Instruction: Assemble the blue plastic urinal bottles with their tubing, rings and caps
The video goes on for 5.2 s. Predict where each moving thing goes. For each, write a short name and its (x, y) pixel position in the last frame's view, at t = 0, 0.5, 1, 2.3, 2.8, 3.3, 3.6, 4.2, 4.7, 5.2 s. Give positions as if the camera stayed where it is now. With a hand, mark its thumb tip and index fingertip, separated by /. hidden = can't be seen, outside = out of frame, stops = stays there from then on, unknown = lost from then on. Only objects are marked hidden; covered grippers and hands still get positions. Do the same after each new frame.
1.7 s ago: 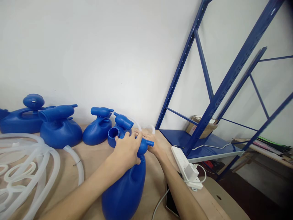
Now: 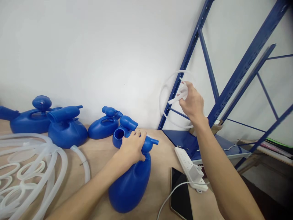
blue plastic urinal bottle: (130, 182) (129, 182) (129, 180) (129, 180) (129, 180) (128, 192) stops
translucent tube with cap: (170, 92) (154, 125) (154, 113) (184, 137) (184, 124) (184, 71) (129, 132) (131, 123) (118, 120) (135, 132)
left hand: (142, 158)/(146, 135) (147, 160)/(148, 133) (150, 139)/(143, 117) (148, 151)/(147, 135) (147, 152)/(147, 135) (147, 125)/(138, 99) (139, 108)/(141, 113) (136, 125)/(140, 108) (127, 121)/(129, 113) (138, 141)/(139, 140)
right hand: (179, 96)/(181, 85) (150, 130)/(149, 125) (155, 112)/(155, 107) (181, 119)/(184, 118) unknown

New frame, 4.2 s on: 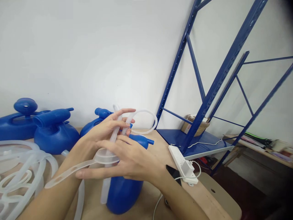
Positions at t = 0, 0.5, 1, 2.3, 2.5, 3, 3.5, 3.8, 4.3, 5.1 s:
blue plastic urinal bottle: (124, 192) (124, 192) (124, 192) (133, 170) (133, 170) (134, 170) (134, 169) (134, 168) (136, 163) (136, 160)
translucent tube with cap: (126, 124) (113, 121) (130, 133) (133, 135) (133, 135) (134, 135) (134, 135) (133, 134) (133, 132) (133, 128)
left hand: (131, 125)/(134, 109) (122, 122)/(124, 114) (133, 142)/(134, 140) (131, 156)/(129, 150) (131, 157)/(129, 151) (131, 158)/(129, 152) (130, 155)/(128, 151) (131, 155)/(128, 152) (131, 149)/(130, 143) (126, 143)/(126, 141)
right hand: (115, 153)/(86, 169) (144, 132)/(141, 127) (143, 134)/(141, 135) (142, 133)/(142, 135) (142, 134)/(142, 135) (144, 135)/(144, 136) (144, 136)/(145, 135) (144, 135)/(145, 134) (145, 133)/(146, 133) (153, 123)/(153, 125)

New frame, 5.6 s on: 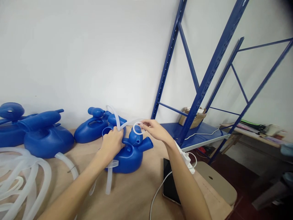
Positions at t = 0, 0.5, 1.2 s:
translucent tube with cap: (124, 125) (125, 131) (124, 131)
left hand: (122, 142)/(122, 133) (129, 144)/(128, 136) (132, 141)/(129, 137)
right hand: (139, 124)/(137, 126) (131, 125)/(131, 131) (134, 124)/(133, 129)

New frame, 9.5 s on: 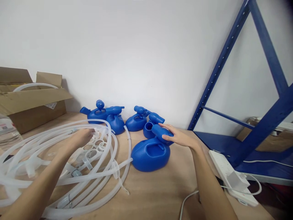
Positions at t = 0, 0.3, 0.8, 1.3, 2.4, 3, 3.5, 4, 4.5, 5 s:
blue plastic urinal bottle: (151, 156) (150, 160) (150, 174) (144, 179) (146, 178) (149, 178) (152, 176) (153, 177) (157, 177) (161, 169)
blue funnel receiver: (162, 133) (161, 135) (158, 140) (147, 140) (145, 138) (147, 139) (147, 139) (148, 139) (148, 142) (152, 145)
white ring: hidden hidden hidden (125, 135) (134, 139) (137, 141) (138, 143) (139, 144) (140, 149) (150, 155)
left hand: (91, 135)/(94, 134) (93, 138)/(97, 135) (98, 136)/(98, 139) (124, 132)/(128, 129) (139, 142)/(138, 131) (141, 149)/(140, 128) (141, 153)/(142, 131) (141, 152)/(143, 132) (140, 154)/(144, 136) (101, 149)/(101, 146)
right hand: (160, 136)/(158, 124) (163, 141)/(156, 127) (162, 142)/(157, 131) (148, 147)/(145, 134) (146, 145)/(144, 133) (147, 146)/(144, 133) (149, 146)/(156, 127) (148, 153)/(155, 130) (153, 157)/(154, 130) (160, 153)/(156, 130)

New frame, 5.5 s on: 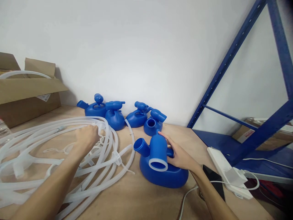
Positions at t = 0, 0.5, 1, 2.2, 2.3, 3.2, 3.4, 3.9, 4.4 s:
blue plastic urinal bottle: (163, 171) (163, 170) (164, 170) (166, 174) (163, 174) (165, 177) (162, 176) (164, 171) (164, 170)
blue funnel receiver: (158, 151) (158, 152) (157, 152) (167, 150) (169, 150) (175, 158) (174, 161) (163, 147) (163, 147)
white ring: (158, 164) (158, 166) (156, 165) (176, 154) (178, 153) (177, 171) (177, 175) (167, 159) (170, 163)
white ring: hidden (139, 139) (138, 144) (135, 144) (134, 145) (135, 144) (136, 144) (135, 140) (140, 140)
left hand: (97, 134)/(97, 135) (140, 142)/(139, 144) (140, 150)/(145, 138) (172, 179)/(171, 132) (173, 168)/(178, 143) (177, 172)/(179, 151) (172, 171)/(180, 156) (162, 156)/(167, 141) (145, 140)/(143, 142)
right hand: (162, 156)/(157, 131) (161, 157)/(157, 132) (162, 157)/(157, 132) (158, 157)/(153, 143) (160, 159)/(156, 141) (168, 147)/(160, 141) (168, 147)/(159, 142) (162, 166)/(160, 138) (163, 165)/(159, 139)

